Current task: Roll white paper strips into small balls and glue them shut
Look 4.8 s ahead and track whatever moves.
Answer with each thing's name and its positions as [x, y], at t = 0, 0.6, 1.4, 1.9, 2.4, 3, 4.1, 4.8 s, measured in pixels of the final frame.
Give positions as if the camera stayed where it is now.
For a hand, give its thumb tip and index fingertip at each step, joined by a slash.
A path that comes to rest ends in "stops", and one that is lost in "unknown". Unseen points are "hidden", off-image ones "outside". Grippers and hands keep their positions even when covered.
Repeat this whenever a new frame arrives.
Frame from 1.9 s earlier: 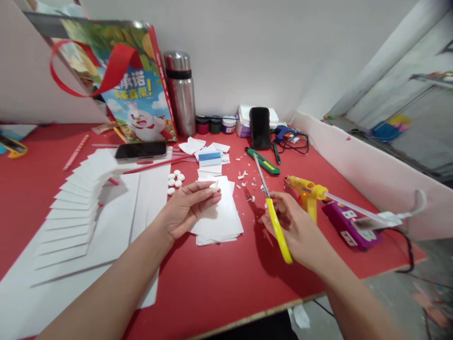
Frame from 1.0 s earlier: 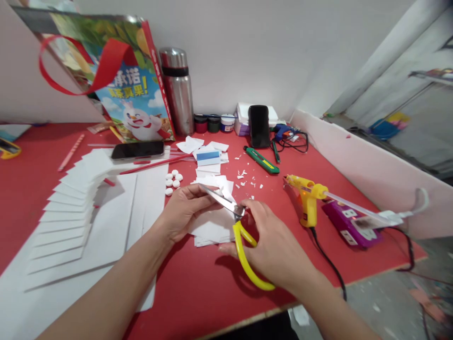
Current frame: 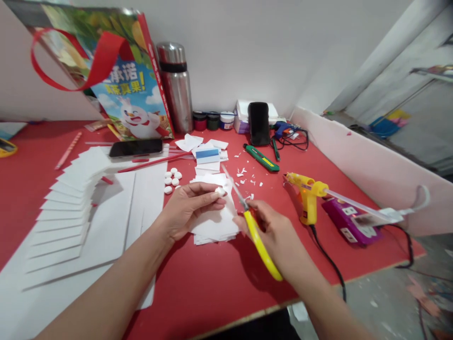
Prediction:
scissors with yellow and red handles: [248, 212] [247, 216] [240, 219] [243, 218] [266, 200] [258, 203] [242, 217] [243, 219]
left hand: [221, 194]/[217, 188] [218, 192]/[216, 185] [219, 194]/[215, 190] [217, 193]/[213, 188] [213, 192]/[214, 184] [214, 195]/[215, 178] [219, 197]/[215, 190] [219, 198]/[216, 192]
right hand: [235, 218]/[241, 211] [233, 230]/[245, 205] [227, 228]/[239, 205] [230, 224]/[239, 212] [254, 206]/[262, 198] [248, 205]/[256, 198] [228, 230]/[240, 208] [232, 225]/[242, 207]

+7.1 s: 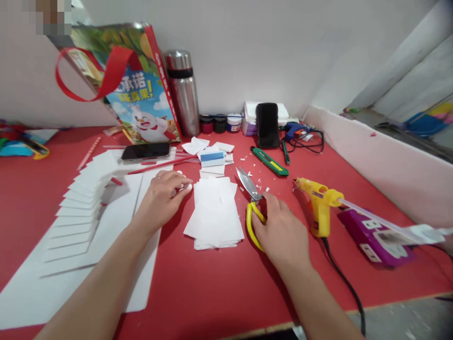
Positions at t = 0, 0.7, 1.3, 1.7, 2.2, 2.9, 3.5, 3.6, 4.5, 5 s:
white paper sheet: [214, 212] [214, 212] [214, 212] [213, 202] [244, 174] [240, 170] [212, 201] [213, 203] [200, 188] [217, 208]
left hand: [189, 187]/[192, 185] [190, 189]/[194, 182] [192, 185]/[199, 182] [187, 181]/[196, 178] [193, 185]/[200, 182] [215, 198]/[218, 209] [211, 189]/[216, 194] [215, 194]/[219, 197] [200, 181]/[213, 182] [187, 170]/[192, 180]
right hand: [257, 209]/[264, 198] [260, 209]/[268, 197] [262, 203]/[270, 203] [190, 236]/[200, 227] [259, 172]/[258, 174] [247, 168]/[254, 162] [213, 184]/[223, 194] [221, 177]/[225, 189] [210, 194]/[205, 197] [218, 180]/[219, 185]

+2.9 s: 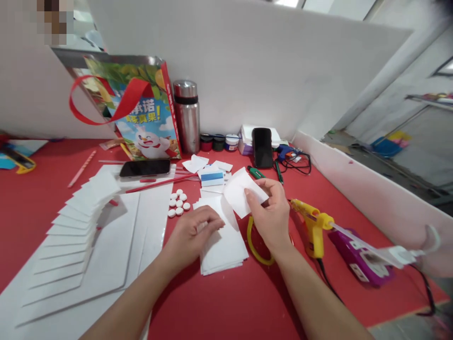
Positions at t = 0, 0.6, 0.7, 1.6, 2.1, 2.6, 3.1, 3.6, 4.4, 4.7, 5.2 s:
white paper sheet: [243, 193] [218, 223] [219, 224] [207, 210] [222, 230] [227, 233] [231, 234] [230, 230] [236, 228] [237, 229] [235, 223]
left hand: [220, 221]/[222, 232] [217, 212]/[219, 216] [221, 218]/[223, 219] [205, 204]/[217, 204] [195, 194]/[197, 202] [203, 205]/[205, 202] [200, 210]/[205, 210] [211, 211]/[206, 199] [208, 215]/[217, 207] [207, 218]/[214, 216] [212, 217]/[212, 212]
right hand: [249, 191]/[256, 186] [220, 209]/[228, 218] [227, 201]/[230, 213] [218, 220]/[213, 223] [223, 204]/[224, 207] [221, 214]/[218, 201] [232, 211]/[226, 211] [234, 207]/[225, 198] [229, 217]/[225, 207] [235, 218]/[229, 216] [248, 210]/[240, 210]

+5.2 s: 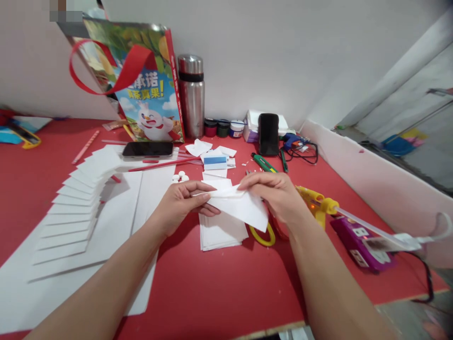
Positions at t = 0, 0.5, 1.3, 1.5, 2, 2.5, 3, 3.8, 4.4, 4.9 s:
white paper sheet: [237, 205] [230, 198] [230, 205] [228, 207] [220, 199] [221, 198] [222, 189] [229, 198] [231, 192] [221, 209]
left hand: [214, 195]/[214, 192] [209, 192]/[208, 189] [214, 194]/[211, 194] [219, 198]/[217, 198] [215, 196]/[214, 194] [209, 199]/[214, 191] [211, 190]/[209, 186] [210, 195]/[213, 196] [205, 188]/[204, 187] [215, 195]/[212, 193]
right hand: [251, 191]/[242, 190] [236, 193]/[238, 186] [231, 188]/[236, 187] [221, 198]/[223, 199] [223, 199]/[224, 195] [228, 197]/[216, 197] [231, 194]/[224, 189] [231, 187]/[230, 186] [254, 172]/[253, 179] [217, 199]/[221, 208]

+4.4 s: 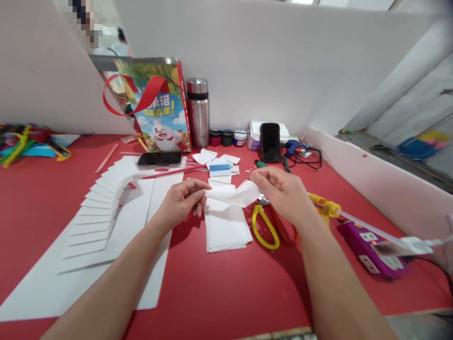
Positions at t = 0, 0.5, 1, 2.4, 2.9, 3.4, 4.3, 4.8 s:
white paper sheet: [234, 195] [225, 212] [229, 220] [230, 221] [229, 222] [229, 223] [238, 227] [235, 222]
left hand: [210, 192]/[209, 192] [219, 198]/[217, 197] [218, 207]/[221, 214] [218, 208]/[217, 215] [216, 200]/[217, 216] [220, 206]/[212, 216] [210, 206]/[214, 206] [222, 199]/[227, 209]
right hand: [254, 177]/[254, 183] [221, 203]/[225, 211] [223, 205]/[227, 215] [226, 204]/[229, 211] [226, 204]/[225, 211] [227, 204]/[231, 212] [224, 199]/[226, 216] [227, 196]/[231, 210]

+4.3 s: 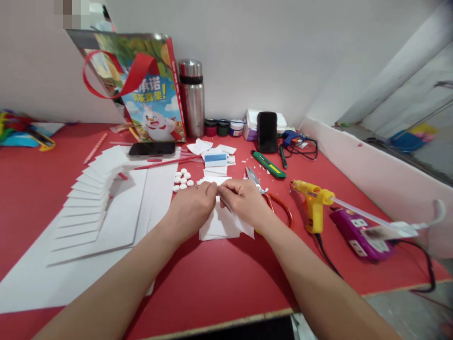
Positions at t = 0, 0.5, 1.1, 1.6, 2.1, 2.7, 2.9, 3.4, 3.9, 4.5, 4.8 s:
white paper sheet: [234, 216] [231, 210] [226, 210] [228, 211] [227, 209] [227, 216] [231, 213] [237, 208] [229, 210] stops
left hand: [206, 196]/[209, 196] [217, 188]/[223, 198] [212, 190]/[221, 193] [211, 192]/[220, 195] [213, 190]/[223, 194] [211, 184]/[218, 186] [212, 185]/[220, 186] [213, 183]/[216, 189] [216, 185]/[218, 191] [212, 188]/[221, 185] [217, 186]/[223, 184]
right hand: [219, 189]/[222, 205] [222, 186]/[226, 199] [215, 189]/[218, 201] [218, 190]/[219, 200] [218, 188]/[224, 201] [221, 179]/[212, 192] [217, 181]/[216, 191] [216, 185]/[220, 190] [218, 187]/[222, 192] [218, 185]/[217, 191] [221, 183]/[220, 190]

